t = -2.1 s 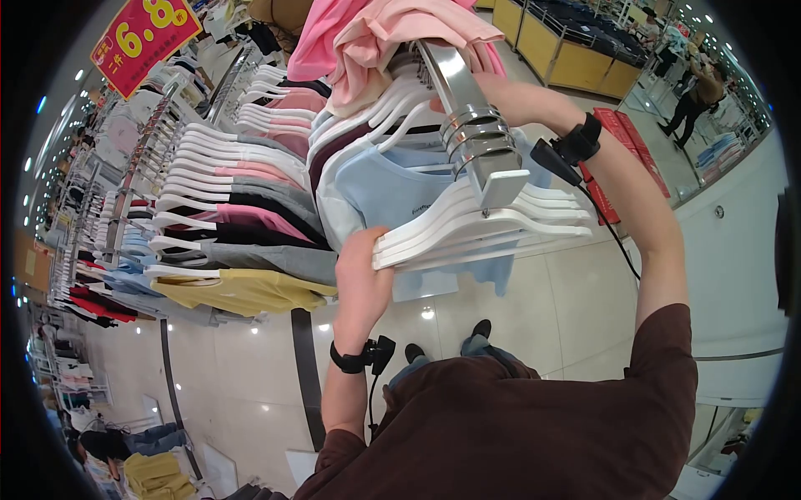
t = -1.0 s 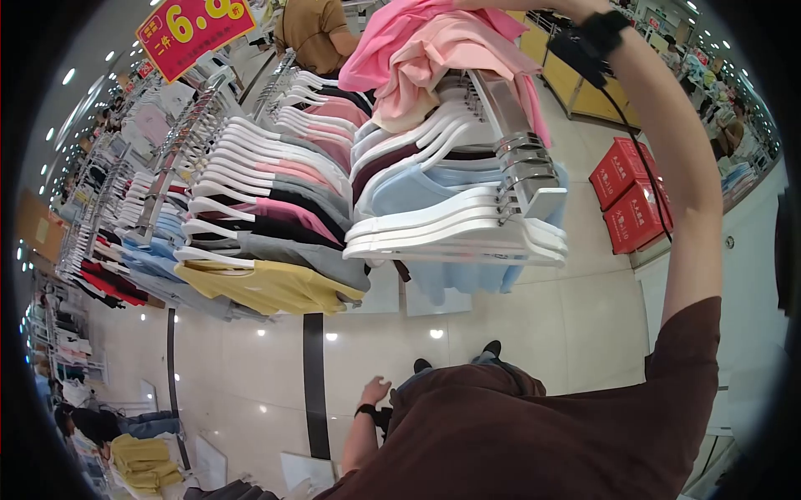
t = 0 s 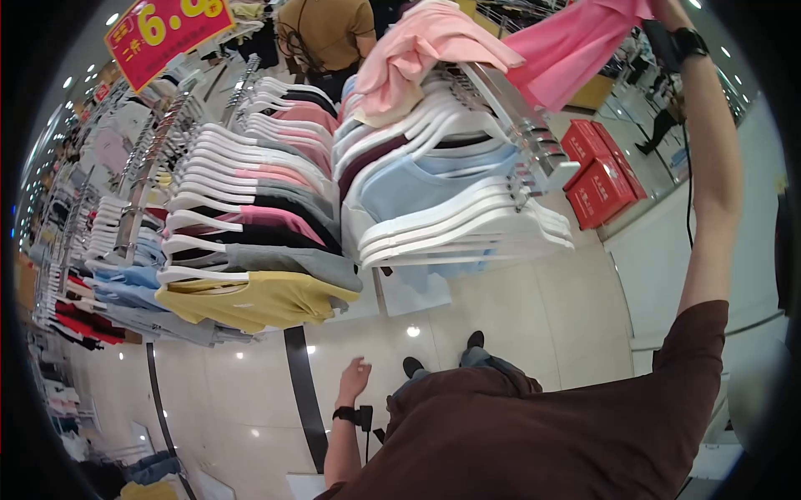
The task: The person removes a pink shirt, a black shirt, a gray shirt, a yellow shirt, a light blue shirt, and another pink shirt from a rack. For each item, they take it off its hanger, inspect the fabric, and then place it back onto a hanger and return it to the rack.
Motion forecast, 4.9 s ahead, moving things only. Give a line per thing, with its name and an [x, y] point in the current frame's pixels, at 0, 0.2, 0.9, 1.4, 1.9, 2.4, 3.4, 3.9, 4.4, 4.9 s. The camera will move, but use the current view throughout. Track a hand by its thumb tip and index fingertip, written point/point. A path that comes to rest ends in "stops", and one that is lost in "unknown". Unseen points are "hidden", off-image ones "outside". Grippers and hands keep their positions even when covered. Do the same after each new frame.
bright pink T-shirt: [576, 52] [652, 112] [567, 330] [529, 338] [480, 350] [507, 363] [507, 324] [484, 347] [472, 344] [473, 327]
left hand: [369, 365]/[362, 358] [397, 346]/[390, 332] [577, 362]/[552, 312] [533, 336]/[527, 320] [483, 325]/[488, 314] [542, 371]/[533, 332] [490, 346]/[488, 352] [479, 369]/[468, 359] [432, 365]/[432, 350] [422, 344]/[418, 336]

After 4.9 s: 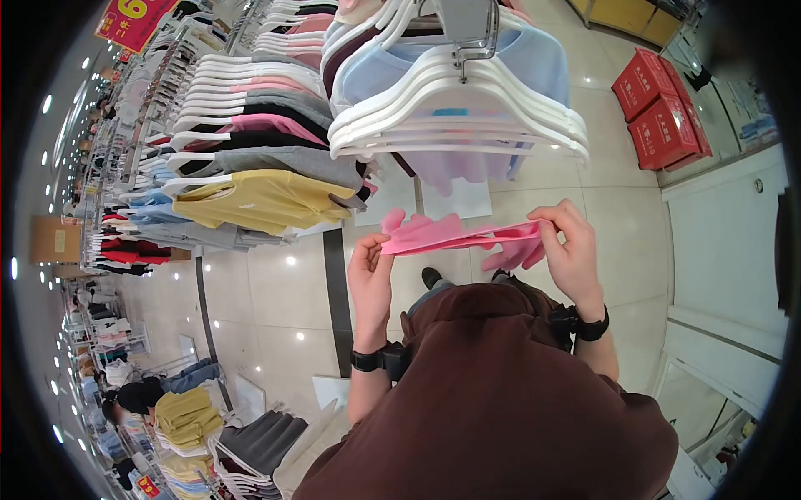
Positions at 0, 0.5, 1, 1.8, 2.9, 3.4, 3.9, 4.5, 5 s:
bright pink T-shirt: [463, 237] [463, 241] [466, 252] [441, 242] [407, 261] [427, 245] [405, 239] [421, 241] [431, 243]
white hanger: hidden hidden [461, 87] [461, 87] [444, 121] [460, 199] [486, 193] [457, 191] [421, 204]
left hand: [390, 246]/[389, 236] [388, 244]/[399, 252] [397, 254]/[399, 257] [362, 240]/[367, 229] [383, 255]/[381, 256] [381, 241]/[388, 236] [356, 225]/[367, 228] [380, 225]/[396, 219] [390, 239]/[399, 204]
right hand: [547, 223]/[537, 218] [538, 218]/[529, 220] [539, 221]/[535, 221] [520, 242]/[515, 240] [508, 138]/[521, 129] [526, 192]/[528, 178] [576, 246]/[543, 217] [602, 235]/[517, 227] [542, 222]/[474, 220]

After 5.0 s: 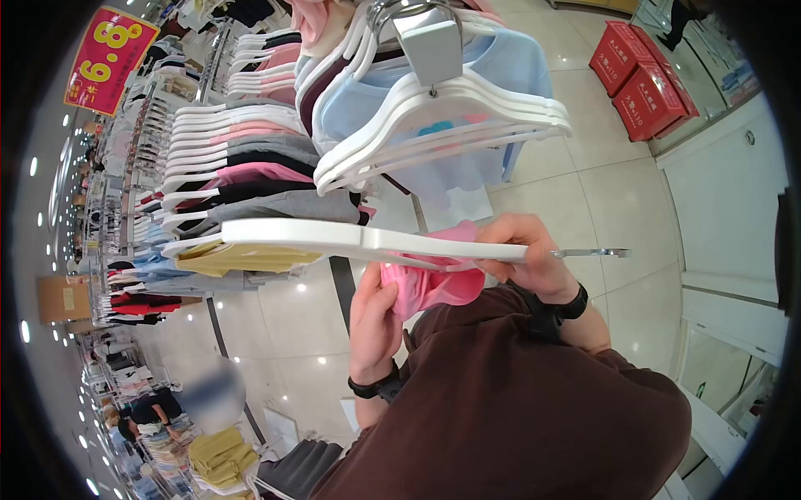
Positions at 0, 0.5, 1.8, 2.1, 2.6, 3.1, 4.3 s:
bright pink T-shirt: [436, 278] [399, 281] [447, 261] [458, 259] [500, 251] [586, 233] [445, 115]
white hanger: [419, 245] [429, 268] [471, 245] [474, 251] [528, 233] [610, 218] [414, 54]
bunch of white hangers: [438, 116] [438, 116] [438, 116] [438, 116] [438, 116] [444, 124] [449, 175]
left hand: [394, 282]/[398, 242] [335, 299]/[341, 253] [397, 265]/[394, 256] [408, 269]/[401, 256] [454, 262]/[449, 245] [406, 145]/[426, 135] [419, 209]/[441, 194]
right hand: [543, 253]/[475, 254] [501, 268]/[479, 267] [477, 255]/[469, 242] [486, 264]/[475, 248] [557, 237]/[557, 234] [625, 225]/[629, 224] [454, 20]/[443, 21]

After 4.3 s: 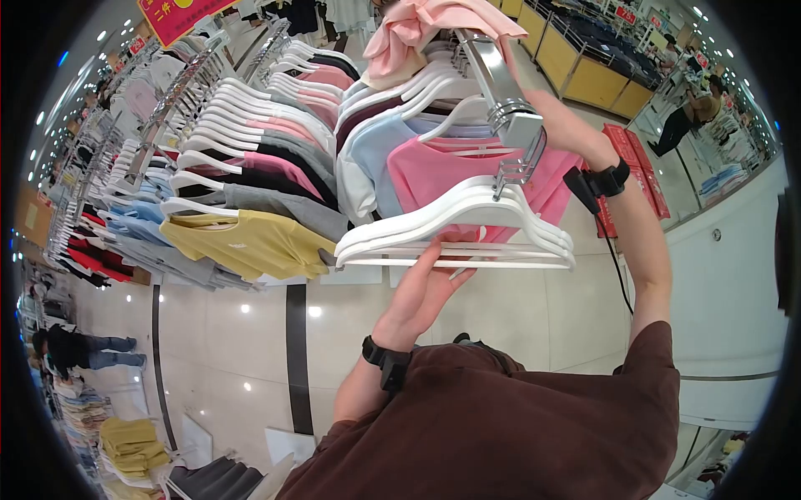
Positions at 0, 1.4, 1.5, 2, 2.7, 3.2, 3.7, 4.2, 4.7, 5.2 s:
bright pink T-shirt: [469, 175] [458, 203] stops
pale pink T-shirt: [425, 27] [545, 26] [554, 27] [709, 200] [558, 324] [545, 321] [491, 316] [425, 307] [395, 321] [420, 315]
white hanger: hidden hidden hidden hidden hidden hidden hidden [483, 178] [469, 165] [476, 145]
bunch of white hangers: [463, 222] [462, 195] stops

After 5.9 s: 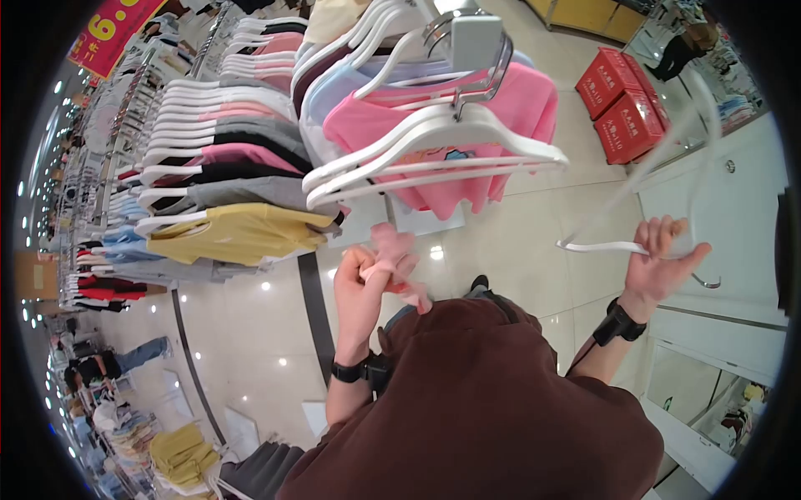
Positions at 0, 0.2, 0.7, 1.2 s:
pale pink T-shirt: [394, 265] [411, 268] [459, 285] [430, 273]
white hanger: [670, 206] [651, 217] [527, 175] [449, 277]
left hand: [385, 260]/[370, 277] [397, 246]/[385, 267] [429, 276]/[438, 279] [373, 298]/[370, 265]
right hand: [707, 242]/[677, 231] [685, 238]/[652, 243] [626, 203]/[582, 237] [537, 235]/[513, 254]

